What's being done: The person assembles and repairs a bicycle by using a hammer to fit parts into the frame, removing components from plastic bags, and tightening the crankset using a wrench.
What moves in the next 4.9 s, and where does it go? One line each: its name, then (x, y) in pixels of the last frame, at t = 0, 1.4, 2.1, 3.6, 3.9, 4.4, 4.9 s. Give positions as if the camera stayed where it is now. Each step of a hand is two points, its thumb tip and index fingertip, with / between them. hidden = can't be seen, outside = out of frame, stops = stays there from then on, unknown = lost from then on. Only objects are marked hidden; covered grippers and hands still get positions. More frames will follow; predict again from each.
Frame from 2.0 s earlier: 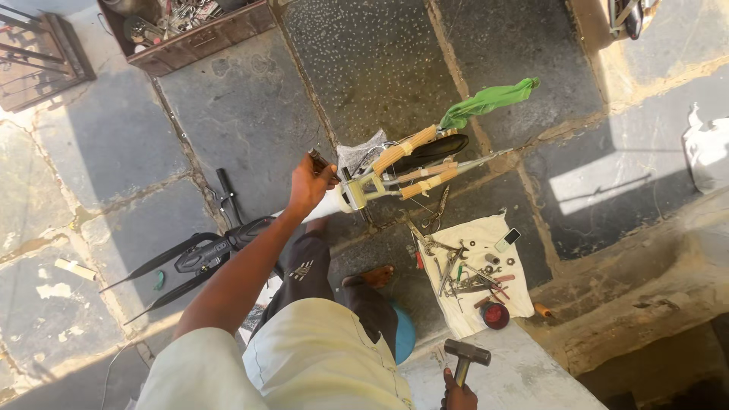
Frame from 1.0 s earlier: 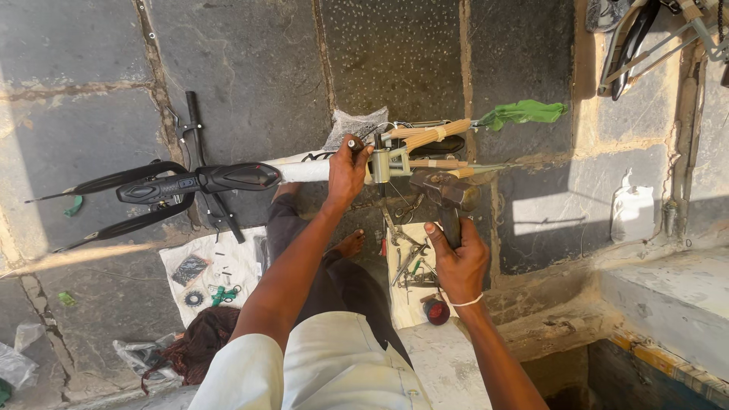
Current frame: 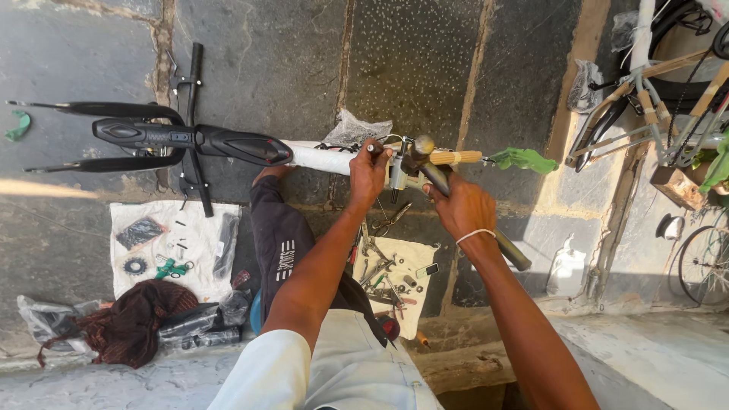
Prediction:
metal-handled hammer: (453, 194) (274, 92) (225, 19) outside (424, 100) (335, 260) (317, 158)
short steel punch pin: (374, 149) (202, 95) (194, 57) outside outside outside (325, 10)
left hand: (396, 143)/(387, 144) (221, 78)/(212, 84) (208, 39)/(200, 40) outside outside (350, 19)/(344, 13) (314, 29)/(305, 23)
right hand: (427, 189)/(450, 192) (244, 90)/(277, 95) (197, 30)/(216, 22) outside (392, 105)/(410, 131) (319, 244)/(318, 261) (312, 135)/(307, 154)

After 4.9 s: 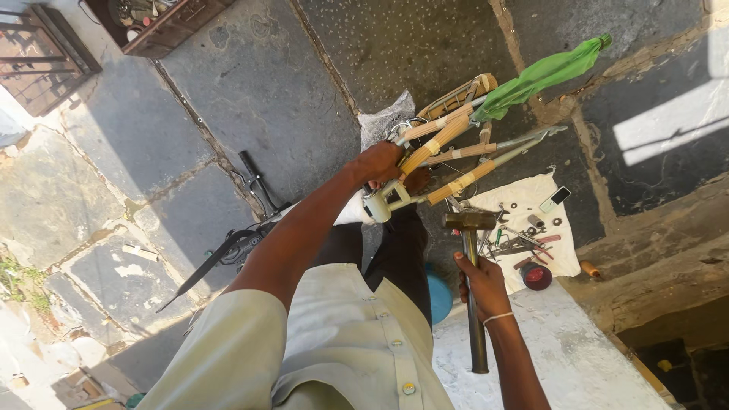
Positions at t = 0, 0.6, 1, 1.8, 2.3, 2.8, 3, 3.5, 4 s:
metal-handled hammer: (473, 271) (502, 188) (502, 194) (511, 181) (492, 246) (449, 213) (448, 217) (459, 228) (364, 247)
short steel punch pin: (403, 148) (438, 169) (442, 171) (441, 170) (369, 208) (373, 233) (387, 237) (392, 239) (394, 242)
left hand: (406, 175)/(395, 170) (439, 194)/(424, 188) (443, 198)/(429, 192) (450, 195)/(436, 182) (383, 202)/(381, 200) (384, 226)/(383, 224) (396, 230)/(396, 228) (401, 231)/(400, 228) (402, 235)/(400, 236)
right hand: (457, 254)/(461, 269) (483, 183)/(496, 185) (486, 192)/(497, 190) (492, 175)/(503, 170) (479, 238)/(484, 250) (433, 222)/(451, 224) (433, 229)/(450, 230) (442, 239)/(458, 225) (364, 259)/(345, 240)

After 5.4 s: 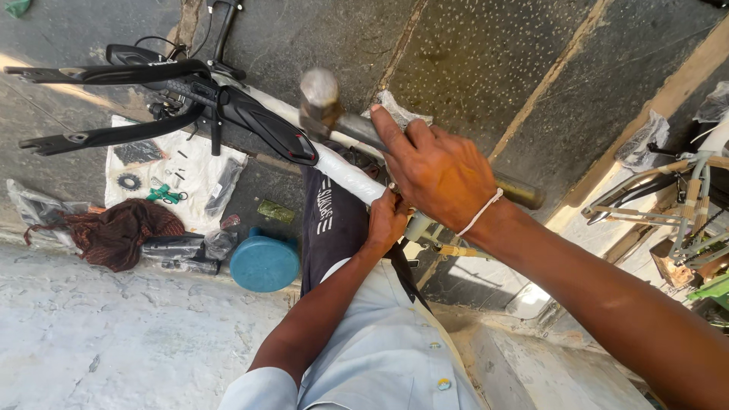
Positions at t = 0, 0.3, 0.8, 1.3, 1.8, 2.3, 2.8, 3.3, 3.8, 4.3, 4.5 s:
metal-handled hammer: (399, 146) (425, 151) (431, 136) (421, 144) (436, 144) (488, 284) (454, 313) (448, 289) (447, 287) (458, 290) (450, 290)
short steel punch pin: (398, 196) (398, 187) (394, 184) (397, 182) (396, 181) (462, 196) (456, 209) (451, 218) (439, 231) (433, 240) (431, 242)
left hand: (412, 193)/(409, 190) (413, 190)/(409, 186) (412, 182)/(411, 179) (414, 181)/(411, 177) (419, 181)/(414, 176) (459, 209)/(460, 196) (443, 218)/(445, 212) (437, 230)/(438, 217) (426, 241)/(426, 230) (421, 247)/(424, 238) (418, 249)/(423, 237)
right hand: (398, 162)/(383, 119) (408, 160)/(391, 139) (409, 138)/(401, 96) (402, 150)/(398, 141) (426, 158)/(420, 152) (474, 274)/(474, 280) (449, 302)/(441, 313) (442, 283)/(438, 289) (443, 279)/(440, 285) (460, 282)/(457, 271) (456, 277)/(458, 272)

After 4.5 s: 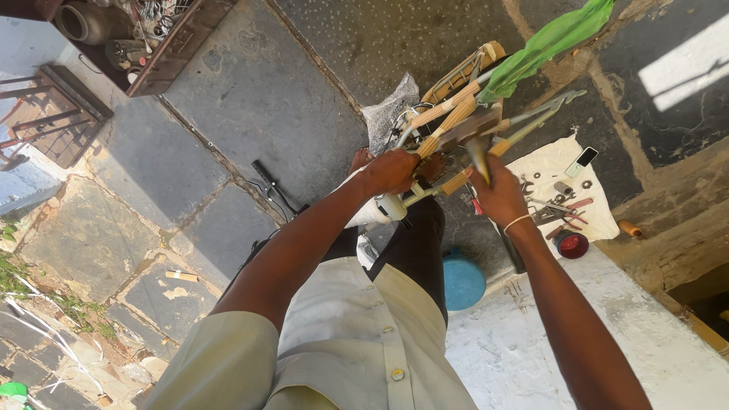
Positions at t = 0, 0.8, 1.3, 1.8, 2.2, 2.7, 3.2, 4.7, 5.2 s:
metal-handled hammer: (487, 174) (532, 153) (479, 178) (485, 178) (507, 178) (492, 175) (483, 177) (546, 142) (528, 174)
right hand: (471, 161)/(480, 151) (509, 151)/(517, 141) (470, 175)/(476, 168) (469, 178)/(471, 175) (490, 170)/(496, 159) (476, 169)/(481, 163) (469, 172)/(479, 156) (534, 141)/(550, 127) (509, 171)/(520, 151)

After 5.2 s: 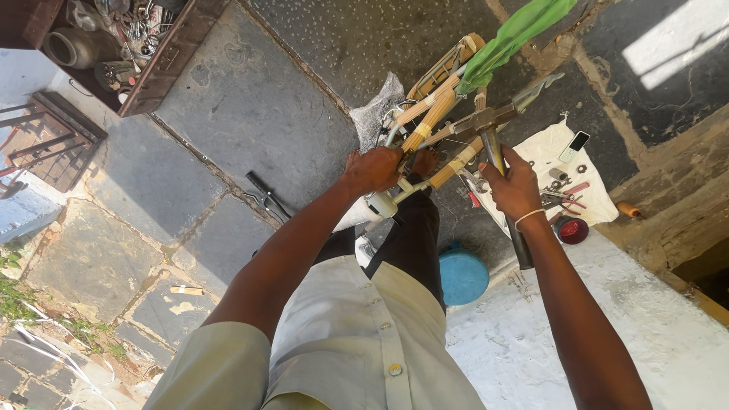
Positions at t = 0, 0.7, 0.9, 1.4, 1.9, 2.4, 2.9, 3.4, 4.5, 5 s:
metal-handled hammer: (499, 167) (465, 169) (531, 132) (476, 174) (490, 168) (514, 138) (483, 171) (495, 165) (487, 166) (495, 164)
right hand: (480, 167)/(490, 146) (452, 174)/(458, 153) (512, 135)/(531, 113) (463, 179)/(467, 163) (474, 171)/(481, 154) (497, 143)/(505, 123) (468, 172)/(475, 154) (479, 166)/(488, 147) (476, 176)/(482, 158) (482, 171)/(491, 149)

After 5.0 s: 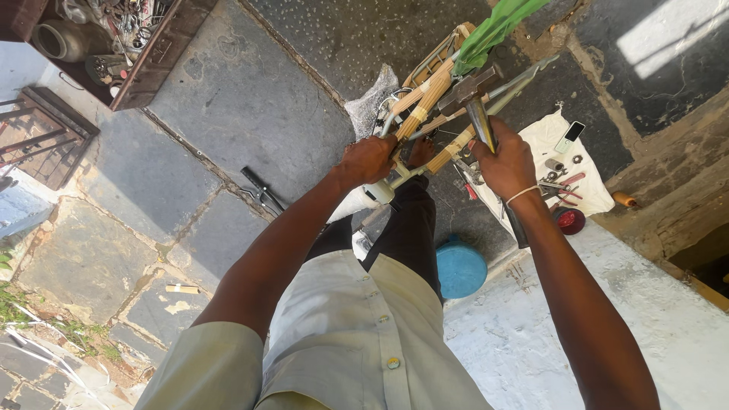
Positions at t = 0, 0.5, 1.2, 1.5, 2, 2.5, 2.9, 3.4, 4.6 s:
metal-handled hammer: (487, 137) (461, 151) (466, 172) (507, 224) (533, 290) (541, 309) (499, 218) hidden (425, 140)
short steel punch pin: (398, 145) (394, 145) (366, 134) (357, 158) (352, 158) (360, 204) (452, 302) (408, 199) (422, 166)
left hand: (395, 166)/(389, 149) (393, 167)/(390, 149) (370, 149)/(367, 142) (368, 162)/(355, 155) (366, 155)/(358, 168) (358, 209)/(360, 217) (450, 307)/(447, 319) (403, 203)/(402, 201) (337, 314)/(336, 314)
right hand: (474, 144)/(483, 121) (450, 159)/(455, 138) (451, 180)/(462, 155) (492, 218)/(495, 211) (516, 278)/(519, 276) (518, 301)/(525, 304) (500, 232)/(510, 223) (438, 163)/(439, 153) (431, 140)/(430, 123)

